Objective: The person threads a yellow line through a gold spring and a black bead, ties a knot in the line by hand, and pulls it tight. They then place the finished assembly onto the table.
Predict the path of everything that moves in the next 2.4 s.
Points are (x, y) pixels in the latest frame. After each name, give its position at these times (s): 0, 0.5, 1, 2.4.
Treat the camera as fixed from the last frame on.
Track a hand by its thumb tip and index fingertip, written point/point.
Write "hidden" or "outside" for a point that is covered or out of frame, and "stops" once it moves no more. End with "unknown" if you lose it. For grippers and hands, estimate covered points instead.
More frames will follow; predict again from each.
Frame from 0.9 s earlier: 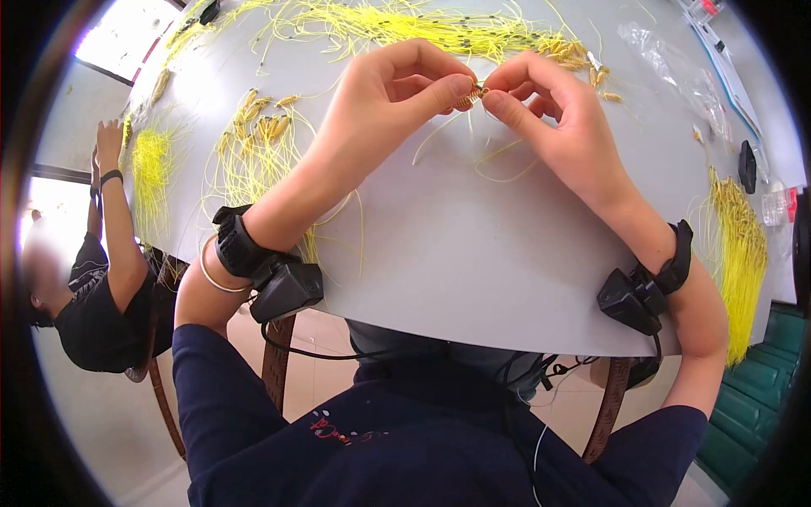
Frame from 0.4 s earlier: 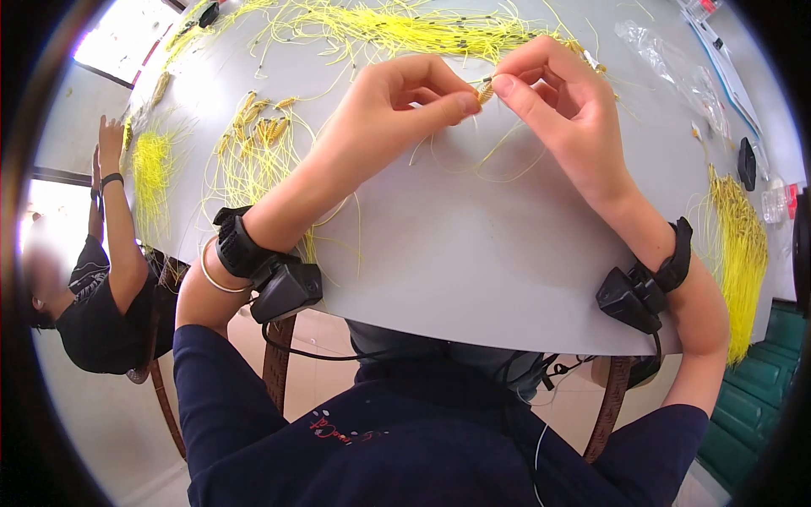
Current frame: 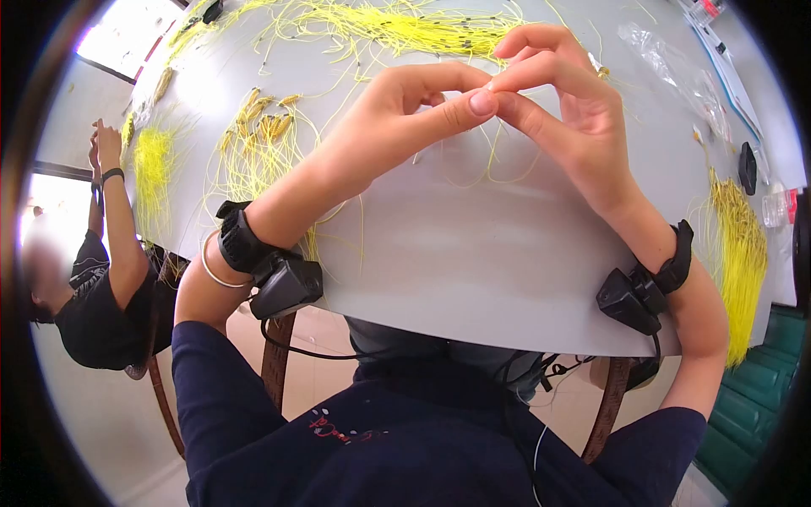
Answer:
yellow line with gold spring and black bead: (492, 96) (495, 89) (444, 168) hidden
left hand: (492, 94)/(498, 106) (491, 96)/(470, 127) (281, 393)/(283, 383) (329, 50)/(330, 43)
right hand: (496, 103)/(497, 97) (520, 90)/(516, 83) (469, 152)/(470, 156) (462, 178)/(451, 184)

